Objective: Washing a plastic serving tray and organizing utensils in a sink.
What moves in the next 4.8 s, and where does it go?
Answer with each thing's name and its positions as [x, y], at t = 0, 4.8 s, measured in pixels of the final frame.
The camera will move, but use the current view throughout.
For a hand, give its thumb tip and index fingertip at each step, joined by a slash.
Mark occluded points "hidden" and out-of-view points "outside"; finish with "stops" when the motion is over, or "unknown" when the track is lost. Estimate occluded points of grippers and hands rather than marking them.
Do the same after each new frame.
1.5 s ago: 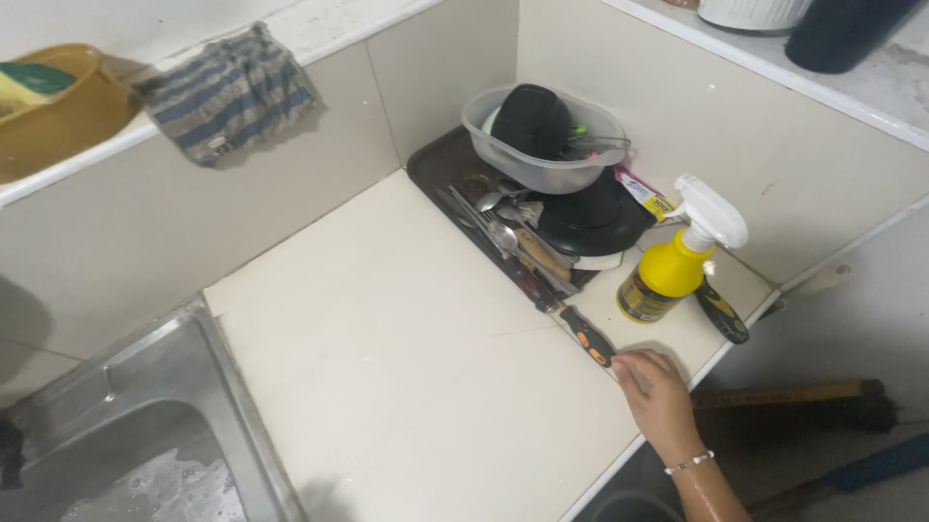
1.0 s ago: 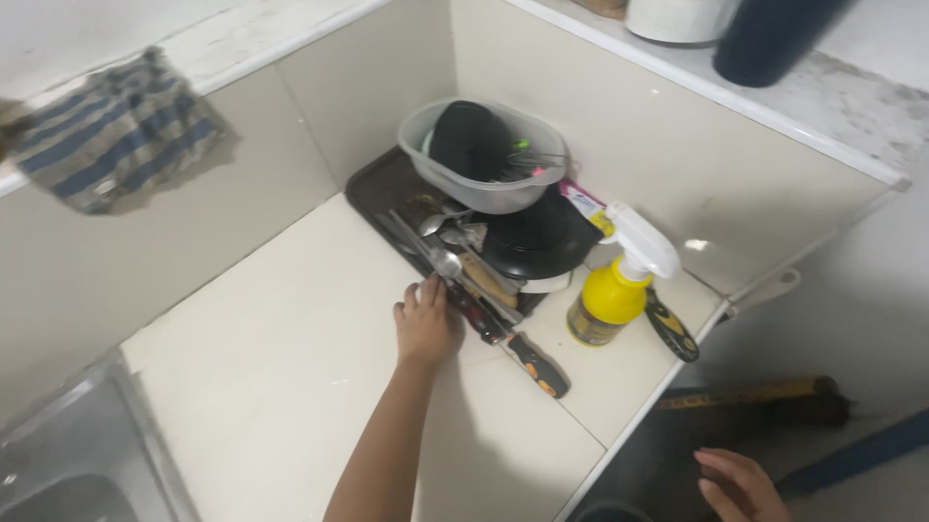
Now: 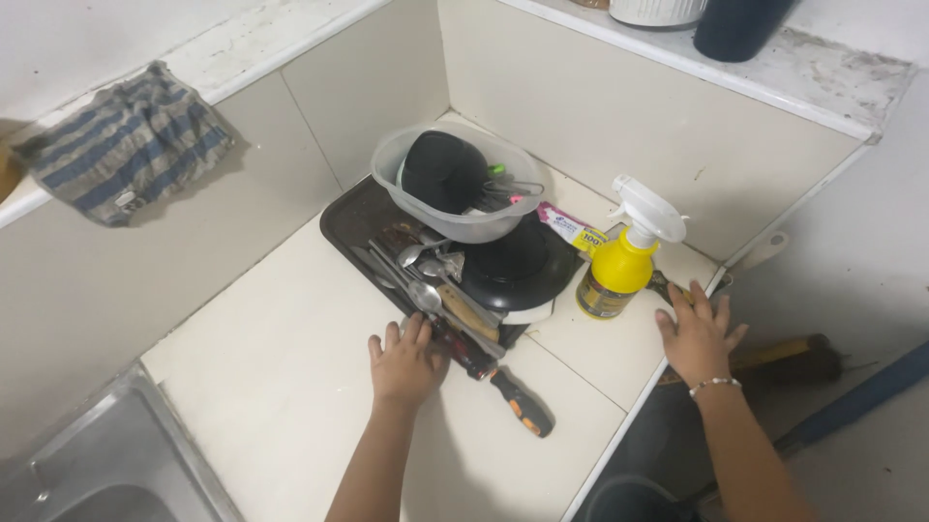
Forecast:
dark brown plastic serving tray: [421, 261] [358, 403]
left hand: [436, 356]/[423, 321] outside
right hand: [654, 315]/[669, 285] outside

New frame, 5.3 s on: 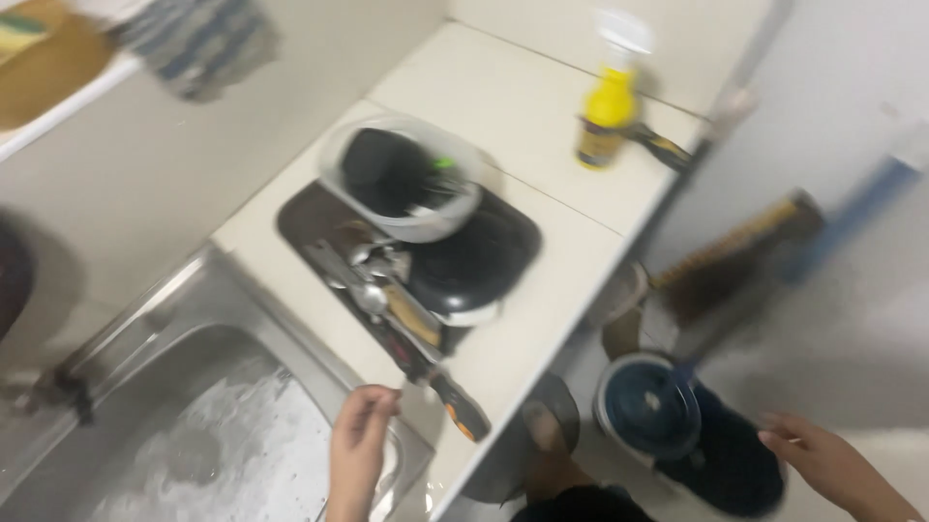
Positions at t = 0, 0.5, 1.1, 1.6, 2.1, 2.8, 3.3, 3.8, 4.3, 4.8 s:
dark brown plastic serving tray: [399, 261] [399, 261] [399, 261] [399, 261] [399, 261] [399, 261] [399, 261] [403, 236] [405, 218] [403, 193]
clear plastic tub: [402, 181] [402, 181] [402, 181] [402, 181] [402, 181] [417, 172] [559, 194] [649, 251] [623, 246] [591, 261]
small black square bowl: [385, 171] [385, 171] [388, 149] [359, 190] [340, 378] [301, 323] [263, 281] stops
mint green dishes: hidden [346, 154] [346, 154] [346, 154] [346, 154] [346, 154] [470, 175] [577, 219] [567, 204] [571, 217]
left hand: [388, 402]/[394, 401] [361, 436]/[365, 438] [358, 462]/[367, 463] [346, 361]/[361, 341] [332, 413]/[298, 420] [272, 350]/[284, 356] [252, 318]/[272, 316] [382, 347]/[382, 344] [375, 325]/[373, 320] [406, 313]/[380, 293]
right hand: [765, 436]/[774, 430] [476, 175]/[469, 166] [397, 111]/[417, 125] [426, 201]/[407, 164] [516, 187]/[518, 170] [474, 179]/[462, 186] [630, 235]/[618, 210] [685, 300]/[684, 262] [661, 307]/[675, 275] [618, 335]/[625, 335]

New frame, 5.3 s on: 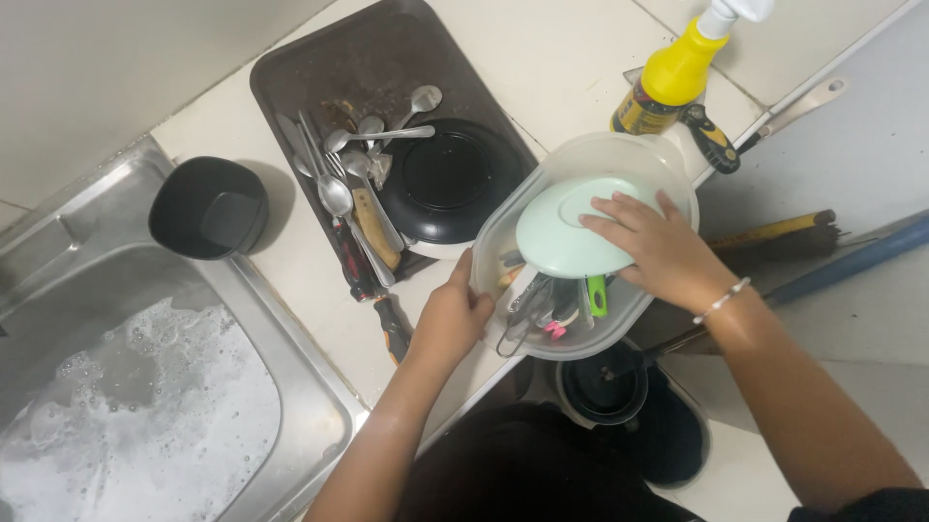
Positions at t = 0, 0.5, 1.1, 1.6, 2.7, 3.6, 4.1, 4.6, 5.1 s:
clear plastic tub: [584, 249] [509, 305] [499, 330] stops
mint green dishes: [585, 225] [502, 236] [493, 223] [476, 234] [512, 281] stops
round black plate: [450, 181] [450, 181] [450, 181] [450, 181] [450, 181] [463, 133] [374, 212] [319, 330] [318, 356]
stack of small patterned saucers: [436, 249] [436, 249] [436, 249] [436, 249] [436, 249] [436, 249] [440, 216] [444, 181] [447, 161]
small wire strainer: [523, 319] [511, 284] [496, 233] [476, 257] [447, 408] stops
left hand: [484, 299]/[464, 248] [407, 342]/[393, 291] [393, 357]/[380, 308] [383, 352]/[330, 302] [338, 262]/[344, 267] [352, 272]/[328, 256] [297, 262]/[342, 231] [232, 384]/[271, 350] [235, 418]/[263, 394]
right hand: [624, 273]/[588, 215] [564, 235]/[523, 204] [528, 204]/[507, 175] [520, 212]/[486, 187] [542, 234]/[531, 215] [513, 78]/[509, 88] [456, 251]/[439, 241] [479, 157]/[507, 176] [468, 133]/[484, 138]

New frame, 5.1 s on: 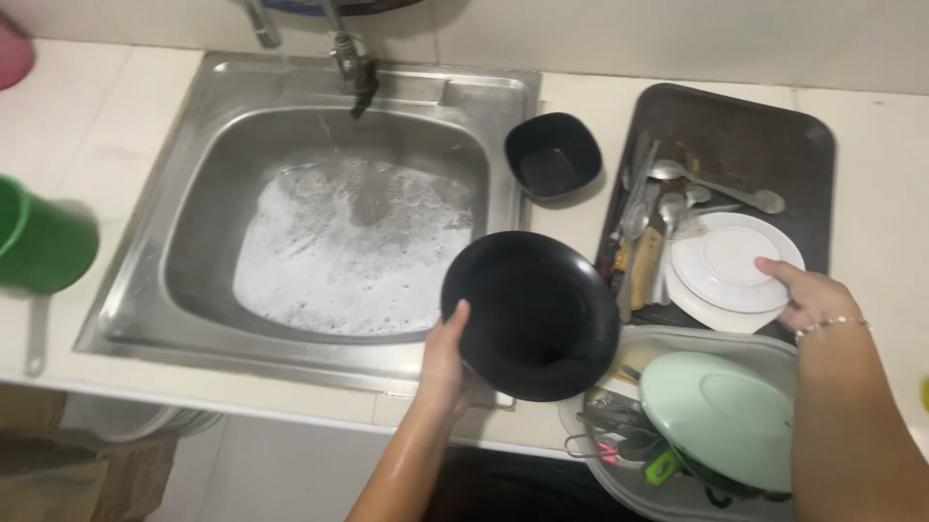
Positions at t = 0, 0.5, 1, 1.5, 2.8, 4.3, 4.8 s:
round black plate: [530, 315] [573, 303] [643, 323] [725, 347] outside outside outside
stack of small patterned saucers: [733, 268] [854, 234] [687, 331] [750, 359] outside outside outside
bunch of knife, screwdrivers and cutlery: [636, 254] [636, 254] [636, 254] [636, 254] [655, 221] [673, 211] [662, 215]
crumpled clear wrapper: [686, 227] [686, 227] [686, 227] [686, 227] [686, 227] [709, 257] outside
left hand: [464, 304]/[473, 303] [496, 280]/[508, 269] [566, 311]/[580, 282] [634, 313]/[639, 286] [681, 279]/[630, 205] [665, 252]/[641, 224] unknown
right hand: [765, 261]/[768, 275] [849, 273]/[894, 258] [695, 437]/[673, 394] [808, 436]/[783, 400] [921, 322]/[914, 316] [703, 264]/[720, 247] outside

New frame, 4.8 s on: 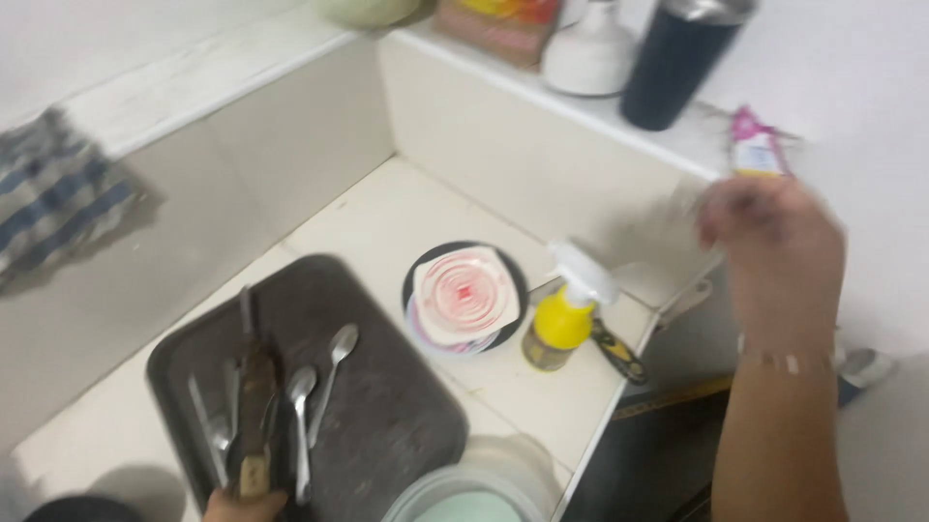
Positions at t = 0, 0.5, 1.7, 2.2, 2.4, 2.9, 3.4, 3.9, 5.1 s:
bunch of knife, screwdrivers and cutlery: [262, 451] [262, 457] [171, 504] outside outside outside outside outside outside
metal spoons: [334, 365] [334, 365] [344, 432] outside outside outside outside outside outside
metal fork: hidden hidden [299, 468] [299, 468] [299, 468] [299, 468] [299, 468] [304, 450] [262, 311]
single metal spoon: hidden hidden hidden [221, 387] [221, 387] [221, 387] [221, 387] [221, 387] [243, 314]
right hand: [708, 215]/[712, 205] [576, 214]/[557, 201] [358, 427]/[339, 429] outside outside outside outside outside outside

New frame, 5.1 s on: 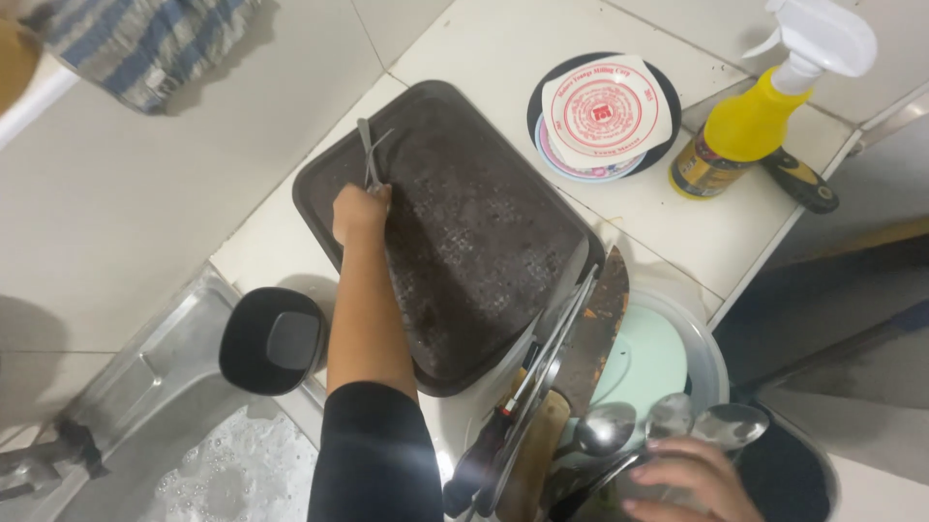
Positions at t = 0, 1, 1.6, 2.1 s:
metal spoons: [660, 428] [664, 483] [641, 440] [638, 425]
single metal spoon: [367, 152] [597, 465] [590, 431] [586, 417]
left hand: [387, 186]/[363, 197] outside/[568, 500] outside [409, 365]/[388, 380]
right hand: [641, 505]/[632, 488] [782, 399]/[772, 389] [697, 409]/[695, 361] [708, 359]/[707, 311]

